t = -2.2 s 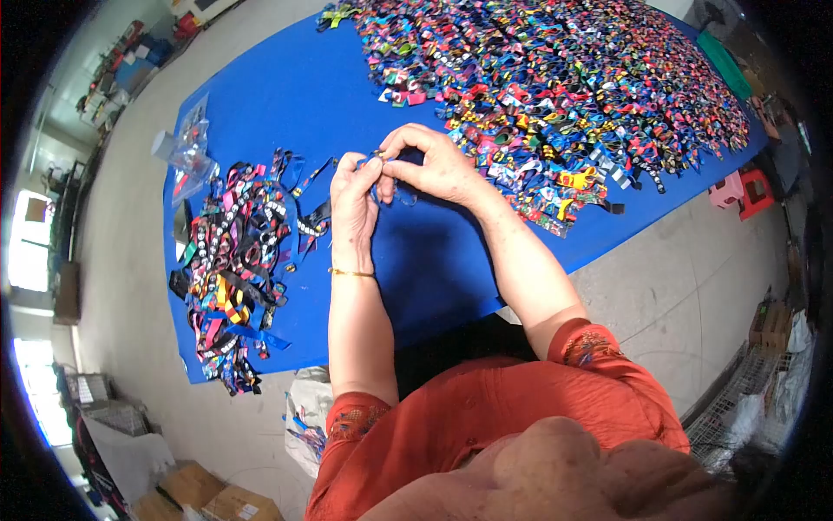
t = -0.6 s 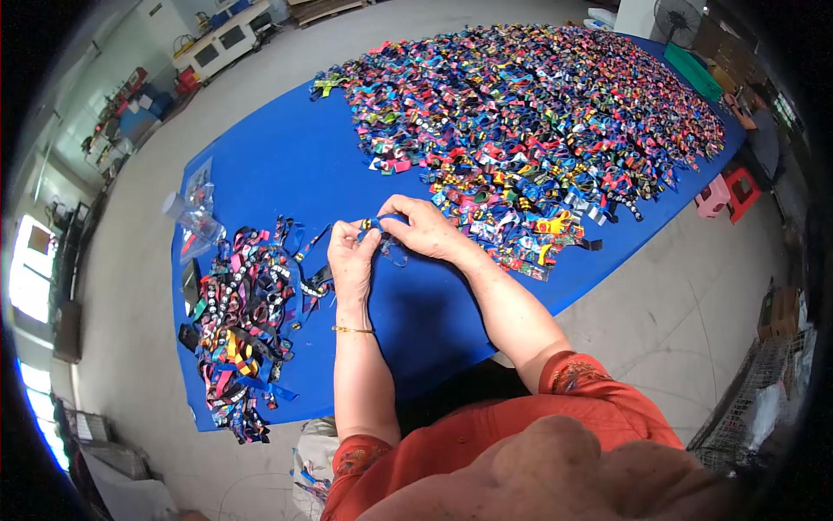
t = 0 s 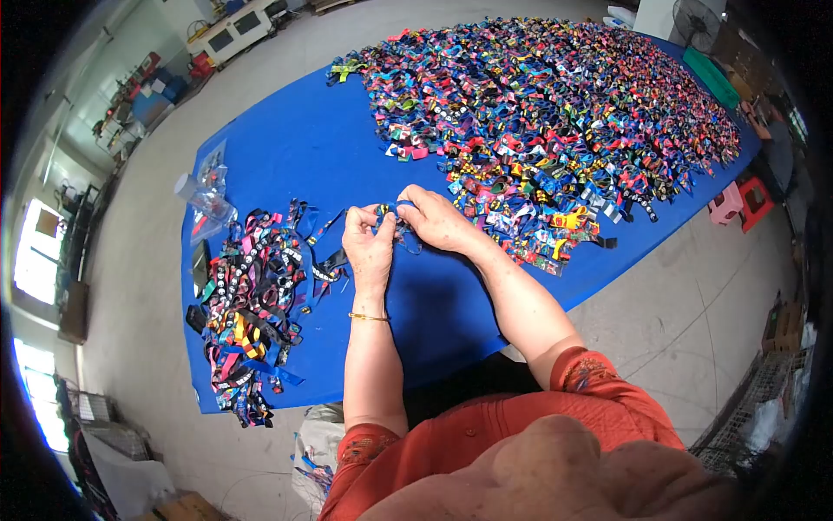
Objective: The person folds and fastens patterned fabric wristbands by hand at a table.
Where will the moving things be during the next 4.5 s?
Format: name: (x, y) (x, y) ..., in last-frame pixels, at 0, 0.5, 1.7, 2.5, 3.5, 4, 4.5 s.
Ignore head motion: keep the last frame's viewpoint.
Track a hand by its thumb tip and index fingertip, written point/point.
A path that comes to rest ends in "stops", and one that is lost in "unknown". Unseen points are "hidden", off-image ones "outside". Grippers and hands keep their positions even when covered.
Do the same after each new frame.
blue patterned fabric wristband: (387, 208) (387, 208) (389, 207) (387, 211) (403, 217) (404, 197) (389, 214)
left hand: (393, 215)/(378, 220) (392, 213)/(379, 222) (387, 213)/(376, 223) (385, 215)/(375, 225) (405, 219)/(397, 223) (396, 213)/(389, 206) (365, 214)/(373, 200)
right hand: (400, 210)/(405, 204) (399, 210)/(404, 209) (398, 210)/(400, 203) (394, 219)/(394, 222) (401, 194)/(406, 201) (414, 177)/(415, 179) (406, 180)/(410, 185)

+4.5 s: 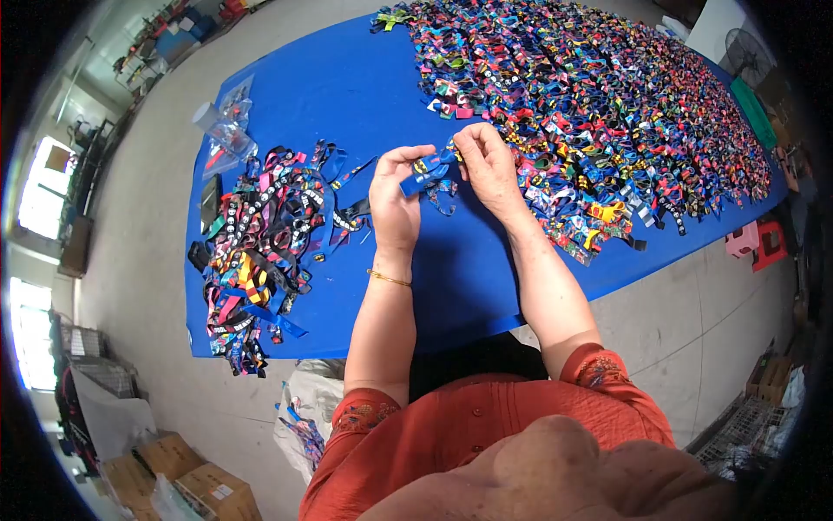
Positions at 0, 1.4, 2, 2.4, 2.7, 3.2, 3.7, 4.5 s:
blue patterned fabric wristband: (431, 168) (442, 182) (437, 184) (436, 169) (436, 167) (435, 162) (433, 160) (422, 160)
left hand: (407, 163)/(417, 150) (439, 170)/(443, 178) (438, 174)/(443, 175) (442, 177)/(444, 175) (437, 172)/(431, 167) (416, 158)/(425, 159) (415, 157)/(416, 159) (423, 161)/(429, 164)
right hand: (455, 136)/(457, 142) (444, 167)/(442, 167) (444, 168)/(441, 169) (446, 161)/(446, 158) (446, 163)/(441, 155) (446, 150)/(445, 146) (448, 143)/(446, 149) (434, 164)/(435, 157)

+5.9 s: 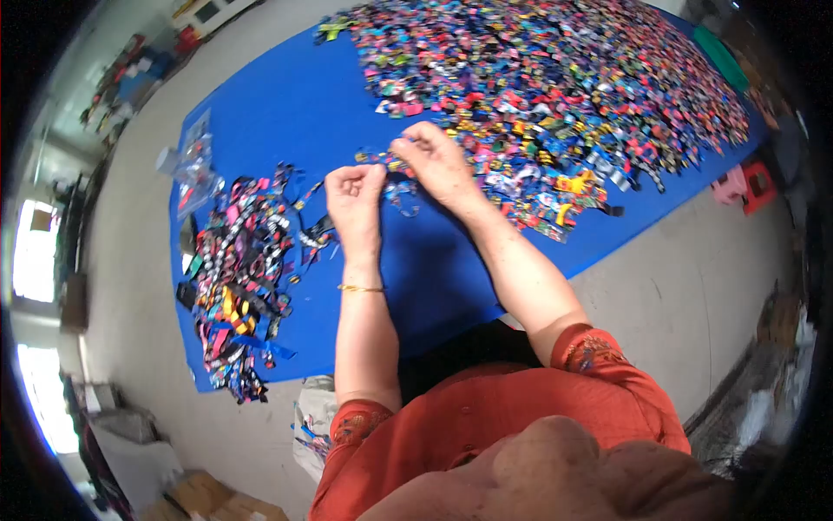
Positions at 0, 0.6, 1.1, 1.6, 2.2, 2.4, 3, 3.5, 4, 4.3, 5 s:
blue patterned fabric wristband: (388, 162) (378, 167) (380, 168) (387, 172) (401, 186) (405, 182) (389, 176) (387, 176) (396, 187) (397, 187) (397, 179)
left hand: (376, 166)/(365, 168) (385, 170)/(380, 162) (381, 173)/(380, 169) (381, 171)/(379, 169) (396, 179)/(393, 176) (396, 178)/(392, 174) (376, 171)/(376, 170) (366, 170)/(372, 173) (387, 176)/(390, 182) stops
right hand: (393, 145)/(399, 145) (385, 151)/(386, 157) (389, 164)/(390, 158) (393, 156)/(391, 147) (390, 162)/(390, 161) (391, 154)/(394, 158) (392, 160)/(392, 160) (393, 158)/(393, 156) (389, 166)/(393, 165) (390, 163)/(394, 164) (391, 157)/(393, 162)

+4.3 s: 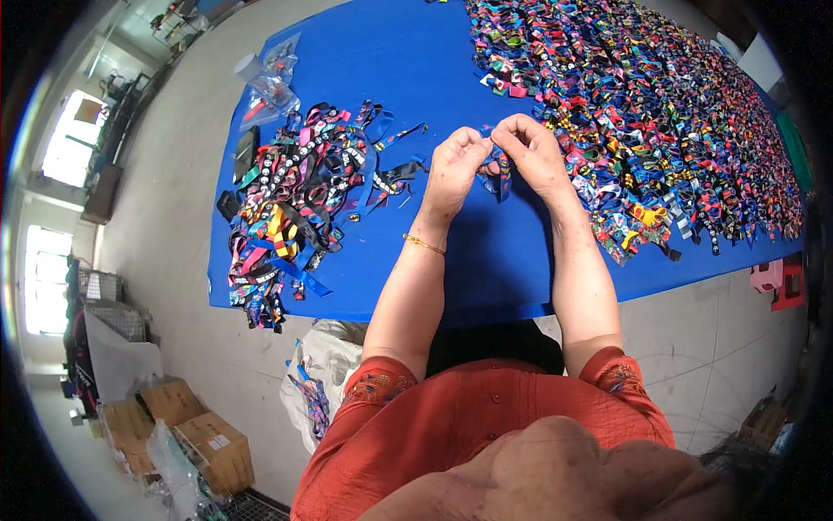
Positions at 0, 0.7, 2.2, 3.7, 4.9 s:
blue patterned fabric wristband: (493, 159) (496, 151) (491, 152) (491, 149) (476, 138)
left hand: (487, 140)/(489, 148) (490, 142)/(491, 148) (473, 135)/(483, 133) (488, 140)/(490, 139) (462, 128)/(460, 124)
right hand: (494, 133)/(496, 136) (496, 128)/(495, 133) (498, 135)/(492, 130) (503, 132)/(506, 118) (496, 140)/(499, 149)

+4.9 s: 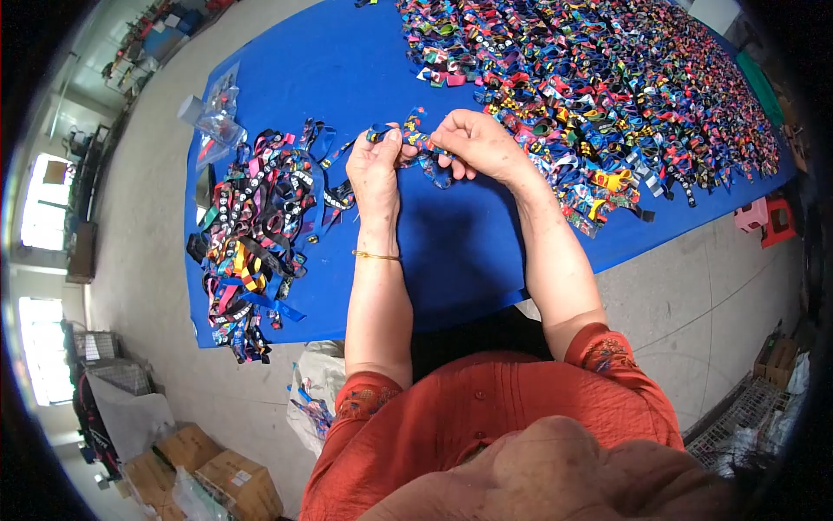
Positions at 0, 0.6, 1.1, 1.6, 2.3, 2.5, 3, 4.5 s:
blue patterned fabric wristband: (413, 138) (424, 154) (428, 156) (430, 155) (423, 156) stops
left hand: (397, 131)/(395, 127) (425, 152)/(415, 146) (427, 150)/(415, 145) (428, 164)/(412, 149) (398, 152)/(401, 137) (407, 149)/(409, 134) (413, 162)/(416, 148) (429, 156)/(415, 153)
right hand: (433, 136)/(439, 144) (452, 131)/(456, 137) (440, 154)/(447, 146) (448, 146)/(449, 146) (444, 150)/(442, 147) (442, 149)/(441, 147) (444, 144)/(443, 146) (439, 157)/(441, 147)

